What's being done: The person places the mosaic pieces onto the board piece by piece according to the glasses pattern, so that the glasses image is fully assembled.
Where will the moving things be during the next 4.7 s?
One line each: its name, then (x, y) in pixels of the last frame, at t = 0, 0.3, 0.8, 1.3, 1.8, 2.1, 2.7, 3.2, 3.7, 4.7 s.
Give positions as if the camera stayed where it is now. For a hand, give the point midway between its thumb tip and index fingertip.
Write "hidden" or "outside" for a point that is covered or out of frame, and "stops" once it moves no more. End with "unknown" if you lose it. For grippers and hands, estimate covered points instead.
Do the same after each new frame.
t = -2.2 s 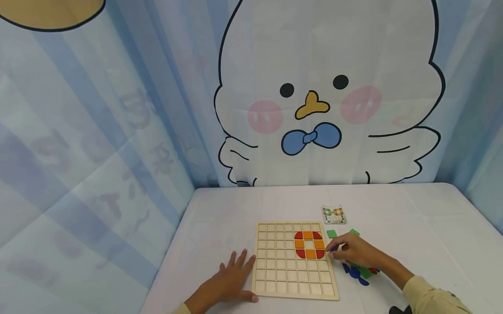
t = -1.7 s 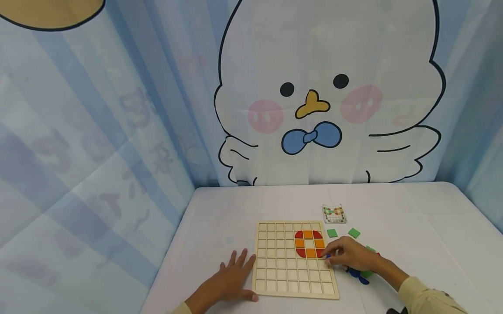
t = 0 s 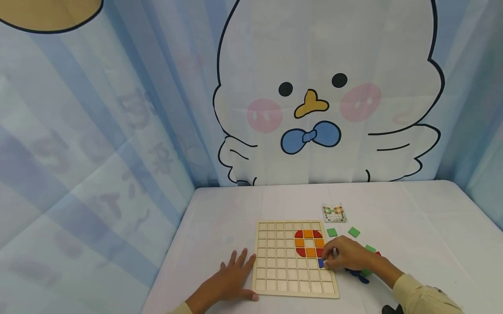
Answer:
blue semicircle mosaic piece: (346, 265) (346, 265) (346, 265) (345, 264) (342, 263) (338, 262) (332, 260) (324, 271) stops
right hand: (323, 263) (324, 256) (342, 264) (341, 265) (338, 265) (335, 264) (329, 261) (322, 272) stops

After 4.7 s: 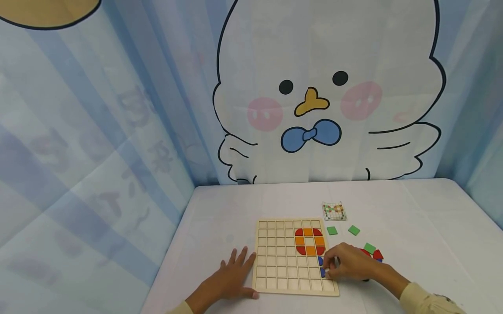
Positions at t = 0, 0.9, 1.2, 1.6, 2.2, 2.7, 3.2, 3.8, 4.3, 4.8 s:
blue semicircle mosaic piece: hidden (354, 270) (354, 270) (353, 268) (351, 267) (347, 265) (337, 261) (322, 273) (316, 283) (315, 284)
right hand: (324, 272) (339, 257) (348, 265) (348, 270) (346, 270) (343, 267) (333, 262) (321, 274) (315, 284) (314, 281)

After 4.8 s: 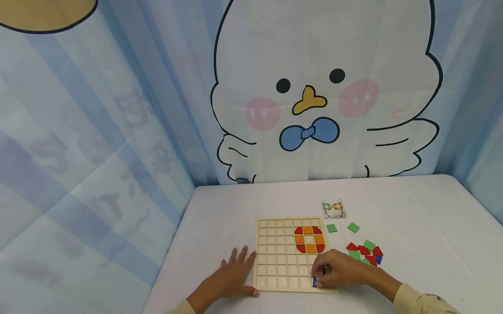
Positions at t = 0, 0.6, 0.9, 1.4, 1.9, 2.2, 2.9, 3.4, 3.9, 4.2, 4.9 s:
green square mosaic piece: (354, 227) (354, 227) (354, 227) (354, 227) (354, 227) (354, 227) (354, 227) (353, 226) (345, 223) (332, 221) (309, 225)
right hand: (314, 279) (314, 280) (314, 280) (320, 267) (323, 265) (325, 257) (349, 226) (351, 227) (341, 225) (330, 221) (309, 225)

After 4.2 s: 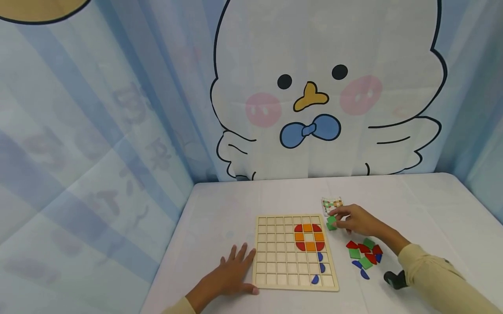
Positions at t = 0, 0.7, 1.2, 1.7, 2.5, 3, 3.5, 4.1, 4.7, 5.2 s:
green square mosaic piece: (332, 220) (309, 224) (297, 229) (293, 234) (290, 237) stops
right hand: (330, 220) (309, 223) (299, 229) (293, 233) (292, 237) (290, 237) (307, 223) (328, 220) (329, 226) (322, 224)

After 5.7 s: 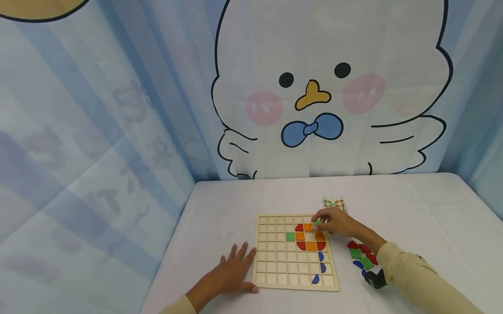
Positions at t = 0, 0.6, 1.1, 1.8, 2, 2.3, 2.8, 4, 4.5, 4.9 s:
green square mosaic piece: (317, 222) (297, 227) (285, 232) (280, 235) stops
right hand: (312, 224) (296, 228) (287, 231) (283, 235) (282, 235) (282, 236) (285, 232) (349, 242) stops

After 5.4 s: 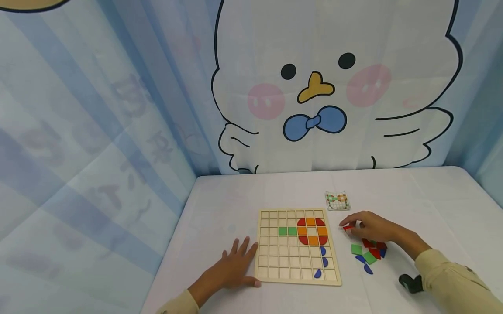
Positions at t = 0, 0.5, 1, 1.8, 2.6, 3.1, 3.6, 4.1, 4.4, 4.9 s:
red quarter-circle mosaic piece: (347, 228) (332, 225) (316, 224) (304, 221) (285, 219) (283, 222) stops
right hand: (342, 230) (326, 229) (312, 226) (301, 225) (283, 221) (284, 222) (284, 222) (283, 221) (290, 218) (341, 223)

